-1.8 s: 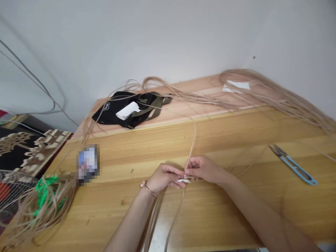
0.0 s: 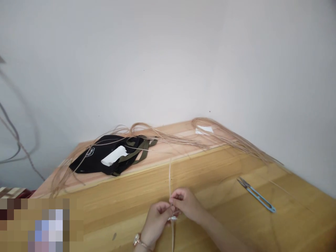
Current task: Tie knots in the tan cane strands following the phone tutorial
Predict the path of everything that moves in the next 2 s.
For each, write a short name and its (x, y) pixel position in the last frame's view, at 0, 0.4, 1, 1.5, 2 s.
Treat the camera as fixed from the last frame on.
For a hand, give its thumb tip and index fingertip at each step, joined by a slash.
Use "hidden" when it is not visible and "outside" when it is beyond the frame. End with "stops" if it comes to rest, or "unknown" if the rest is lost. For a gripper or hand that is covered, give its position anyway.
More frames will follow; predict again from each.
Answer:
knotted tan cane strands with white wrap: (173, 216) (172, 222) (170, 218) (171, 220) (173, 218)
left hand: (178, 207)/(176, 215) (177, 211)/(177, 219) (175, 207)/(171, 208) (176, 207)/(172, 205) (177, 209)/(174, 205)
right hand: (171, 201)/(171, 204) (176, 190)/(170, 179) (171, 198)/(168, 207) (169, 199)/(173, 214) (170, 197)/(175, 211)

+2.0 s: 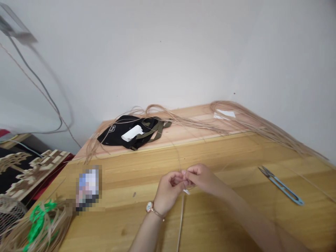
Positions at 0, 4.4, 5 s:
knotted tan cane strands with white wrap: (185, 189) (188, 196) (188, 196)
left hand: (190, 183)/(187, 179) (193, 188)/(189, 189) (193, 188)/(189, 189)

